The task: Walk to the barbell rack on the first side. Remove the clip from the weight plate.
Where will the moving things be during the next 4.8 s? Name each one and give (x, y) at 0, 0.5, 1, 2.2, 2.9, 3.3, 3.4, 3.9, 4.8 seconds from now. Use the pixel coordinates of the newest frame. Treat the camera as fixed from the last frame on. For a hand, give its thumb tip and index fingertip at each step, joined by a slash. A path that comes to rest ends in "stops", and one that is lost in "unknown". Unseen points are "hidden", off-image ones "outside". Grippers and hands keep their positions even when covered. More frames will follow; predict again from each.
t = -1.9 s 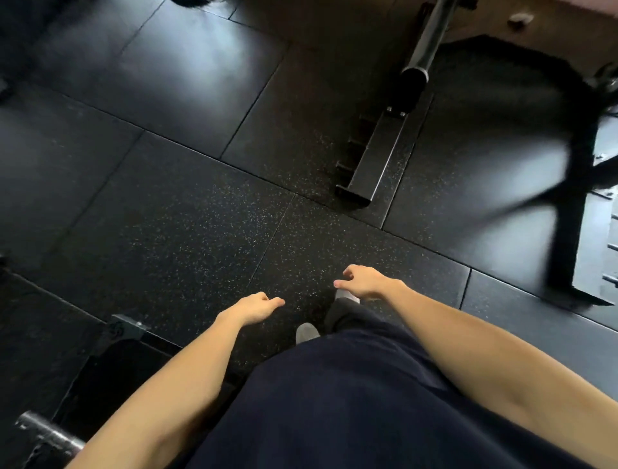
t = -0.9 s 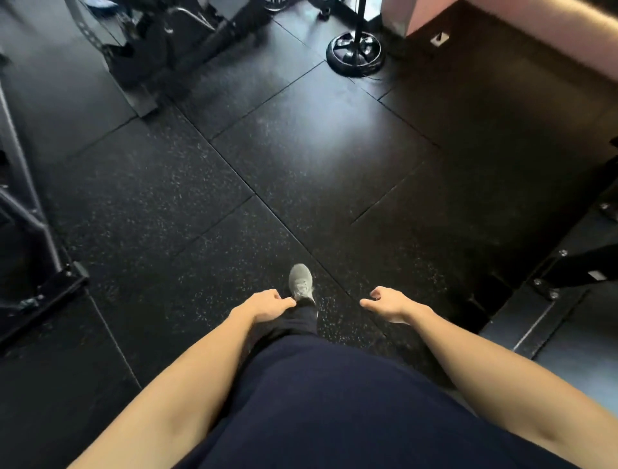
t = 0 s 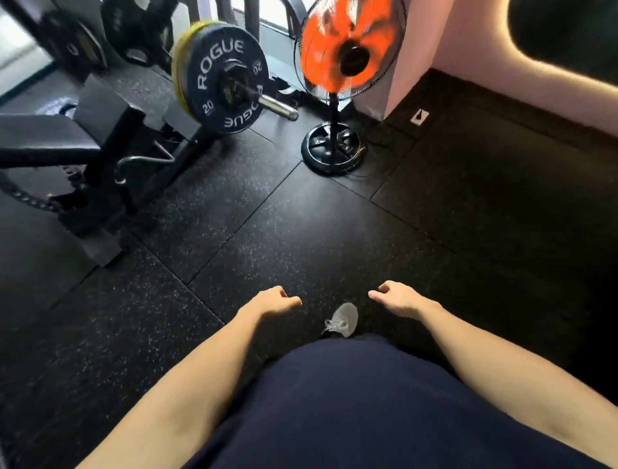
left hand: (301, 300)/(287, 302) (374, 175)/(363, 172) (462, 156)/(464, 157) unknown
right hand: (368, 294)/(381, 293) (425, 186)/(434, 198) (479, 208)/(482, 235) unknown

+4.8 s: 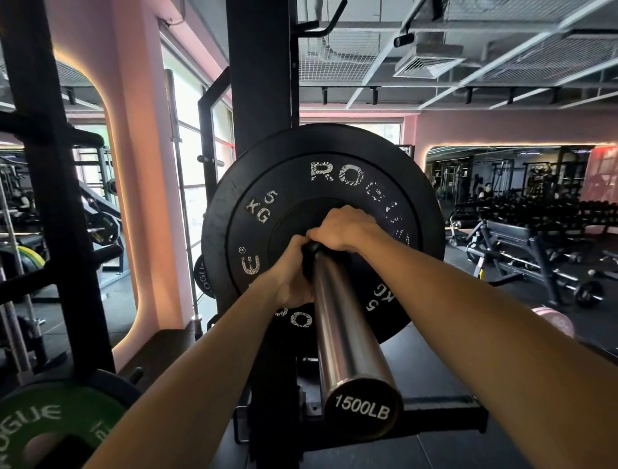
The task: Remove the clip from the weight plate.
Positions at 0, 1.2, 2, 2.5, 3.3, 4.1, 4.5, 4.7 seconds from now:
black barbell collar clip: (319, 250) (323, 248) (329, 248) (333, 276) outside outside (527, 367) (489, 370)
left hand: (317, 239)/(341, 266) (329, 235)/(338, 254) (320, 241)/(339, 266) (325, 268)/(350, 302) unknown
right hand: (310, 229)/(329, 227) (325, 227)/(342, 247) (357, 242)/(358, 267) (373, 266)/(374, 306) unknown

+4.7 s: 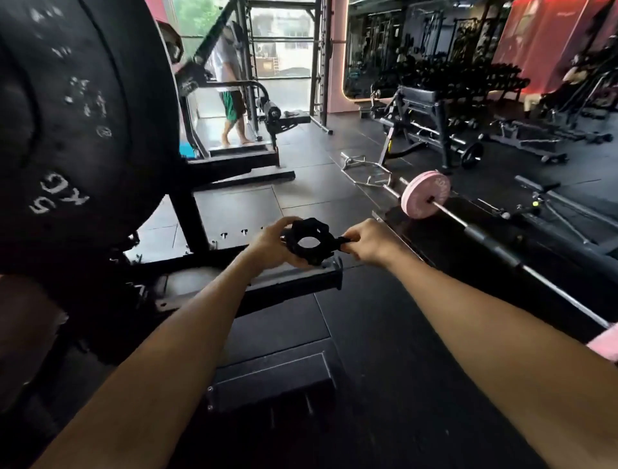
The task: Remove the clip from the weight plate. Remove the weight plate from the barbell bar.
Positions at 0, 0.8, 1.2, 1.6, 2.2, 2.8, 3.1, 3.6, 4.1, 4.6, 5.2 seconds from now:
black barbell collar clip: (310, 241) (306, 265) stops
black Rogue 5 kg bumper plate: (34, 116) (34, 116) (34, 116) (34, 116) (34, 116) (34, 116) (34, 116) outside (51, 98) outside outside
left hand: (300, 270)/(301, 230) (301, 280)/(302, 256) (303, 281)/(297, 251) (304, 273)/(293, 253) (278, 320)/(243, 279) outside unknown
right hand: (338, 246)/(339, 247) (325, 267)/(323, 265) (323, 268)/(326, 263) (321, 259)/(332, 248) (310, 319)/(325, 271) outside unknown

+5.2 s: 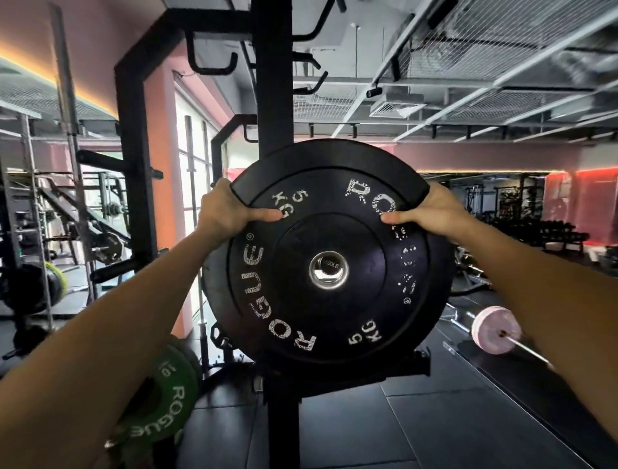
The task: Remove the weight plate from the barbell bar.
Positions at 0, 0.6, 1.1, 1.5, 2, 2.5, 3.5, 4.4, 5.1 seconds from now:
black Rogue 5 kg bumper plate: (328, 268) (217, 290) (4, 287) outside (49, 279) (94, 277) (139, 263) stops
left hand: (284, 212)/(245, 193) (102, 206)/(52, 182) outside outside outside (47, 241)/(37, 230) (107, 238)/(96, 226) (88, 244)/(90, 237) (51, 263)/(56, 250)
right hand: (379, 219)/(394, 198) (266, 219)/(295, 193) (7, 224)/(101, 202) (7, 238)/(57, 222) (66, 241)/(99, 232) (104, 248)/(132, 239) (148, 239)/(177, 232) (138, 250)/(158, 238) (114, 262)/(140, 242)

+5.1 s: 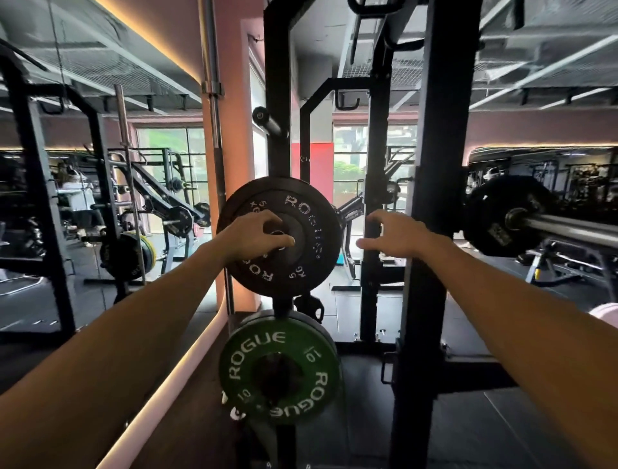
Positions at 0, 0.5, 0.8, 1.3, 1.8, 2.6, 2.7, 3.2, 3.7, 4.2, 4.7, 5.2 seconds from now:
small black Hammer Strength 2.5 kg plate: (513, 219) (513, 219) (513, 219) (513, 219) (513, 219) (506, 218) (506, 218) (541, 228) outside outside (387, 241) (265, 211)
left hand: (293, 240)/(281, 224) (486, 241)/(441, 215) outside/(612, 203) outside/(615, 203) (520, 205)/(507, 191) (493, 215)/(486, 198) (495, 215)/(485, 200) (521, 216)/(513, 210) outside outside (303, 204)/(297, 186) (211, 185)/(209, 177)
right hand: (355, 241)/(366, 217) (583, 257)/(577, 214) outside outside (594, 229)/(593, 219) (540, 220)/(545, 208) (541, 218)/(546, 206) (588, 227)/(583, 223) outside outside (472, 242)/(485, 252) (322, 208)/(332, 214)

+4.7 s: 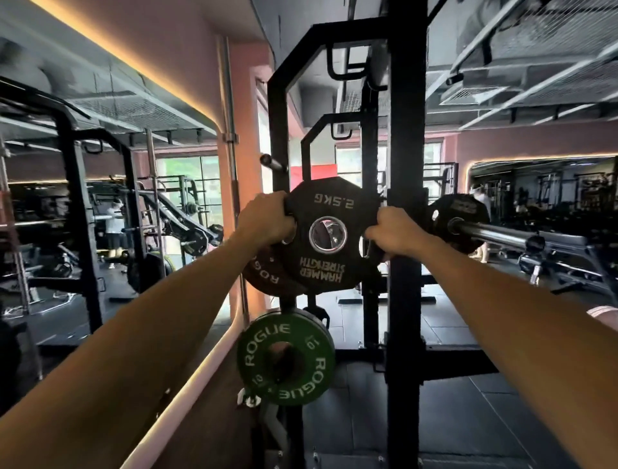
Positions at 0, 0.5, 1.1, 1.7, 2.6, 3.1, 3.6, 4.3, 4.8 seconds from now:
small black Hammer Strength 2.5 kg plate: (327, 235) (267, 224) (263, 172) (266, 160) (279, 168) stops
left hand: (285, 218)/(283, 210) (238, 210)/(237, 206) (239, 161)/(238, 155) (247, 148)/(246, 145) (263, 159)/(261, 153) (263, 187)/(260, 183) (275, 221)/(268, 213) (296, 240)/(284, 227) (402, 239)/(381, 224)
right hand: (367, 234)/(370, 238) (301, 221)/(306, 224) (289, 172)/(294, 175) (286, 160)/(290, 161) (297, 167)/(298, 166) (294, 188)/(302, 184) (302, 222)/(314, 212) (342, 244)/(358, 223) (476, 252)/(493, 226)

